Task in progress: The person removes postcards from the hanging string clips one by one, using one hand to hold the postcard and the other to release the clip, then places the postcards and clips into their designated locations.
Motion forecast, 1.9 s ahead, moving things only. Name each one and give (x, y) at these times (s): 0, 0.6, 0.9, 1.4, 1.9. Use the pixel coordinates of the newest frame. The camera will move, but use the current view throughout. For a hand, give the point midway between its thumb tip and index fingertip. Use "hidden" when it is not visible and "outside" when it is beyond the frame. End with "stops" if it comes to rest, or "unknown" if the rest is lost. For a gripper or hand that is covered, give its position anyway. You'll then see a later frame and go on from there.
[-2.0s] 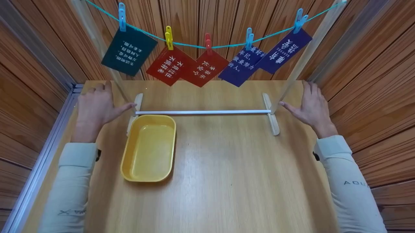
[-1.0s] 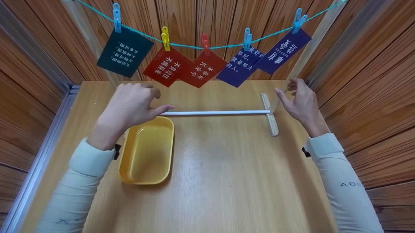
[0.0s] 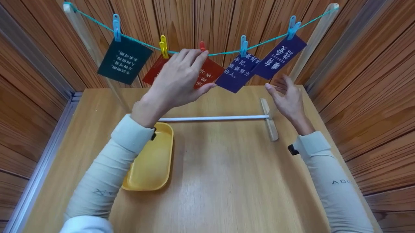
left hand: (215, 70) (241, 49) (248, 50) (272, 34) (289, 25)
right hand: (276, 80) (276, 74) (279, 70) (282, 65) (287, 61)

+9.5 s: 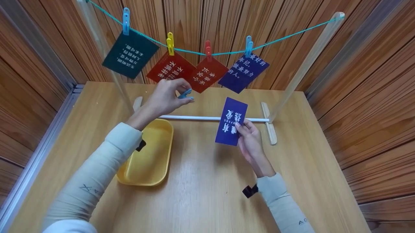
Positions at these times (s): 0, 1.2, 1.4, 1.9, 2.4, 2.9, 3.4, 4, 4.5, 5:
purple postcard with four large characters: (231, 122) (219, 135) (217, 137) (211, 145) (205, 151) (198, 155) (195, 155) (192, 156) stops
light blue clothespin: (186, 95) (169, 109) (168, 113) (162, 122) (158, 129) stops
left hand: (196, 96) (178, 111) (176, 116) (170, 125) (164, 130) (163, 132) stops
right hand: (240, 121) (227, 135) (225, 138) (220, 144) (214, 150) (207, 154) (205, 153) stops

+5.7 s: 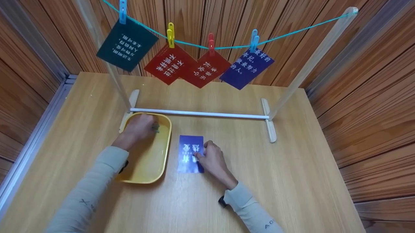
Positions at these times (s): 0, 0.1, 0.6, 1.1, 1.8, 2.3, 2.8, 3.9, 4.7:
left hand: (157, 128) (158, 128) (164, 124) (172, 120) (189, 106) (197, 95) (211, 85) (237, 66) (246, 54)
right hand: (202, 150) (203, 149) (212, 141) (222, 133) (236, 120) (241, 110) (247, 105) (252, 94) (253, 88)

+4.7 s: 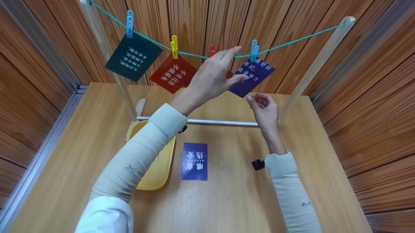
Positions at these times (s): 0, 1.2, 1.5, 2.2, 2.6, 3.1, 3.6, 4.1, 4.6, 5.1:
purple postcard with four lines of text: (250, 77) (250, 76) (249, 77) (248, 78) (248, 81) (249, 79) (248, 79) (247, 80) (246, 83) (244, 85)
light blue clothespin: (254, 50) (254, 50) (254, 50) (256, 50) (255, 52) (256, 53) (256, 51) (255, 41) (254, 45) (248, 51)
left hand: (247, 63) (262, 46) (262, 43) (266, 46) (266, 53) (267, 43) (269, 42) (267, 33) (265, 39) (258, 47)
right hand: (255, 96) (252, 87) (252, 86) (259, 79) (260, 79) (261, 77) (261, 77) (260, 80) (259, 83) (256, 86)

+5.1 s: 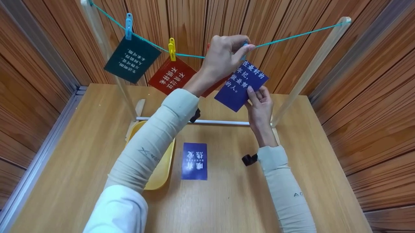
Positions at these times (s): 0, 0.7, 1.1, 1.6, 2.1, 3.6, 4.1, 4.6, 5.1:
purple postcard with four lines of text: (242, 86) (239, 96) (236, 99) (227, 109) (219, 114) (209, 134) (205, 142) (200, 147) (199, 154)
light blue clothespin: (245, 52) (241, 64) (232, 66) (223, 79) (213, 84) (189, 106) (182, 114) (173, 122) (168, 132)
left hand: (256, 48) (252, 66) (244, 71) (233, 81) (222, 86) (199, 109) (190, 116) (180, 125) (174, 134)
right hand: (255, 86) (252, 93) (249, 96) (239, 104) (232, 110) (220, 130) (216, 137) (211, 142) (209, 148)

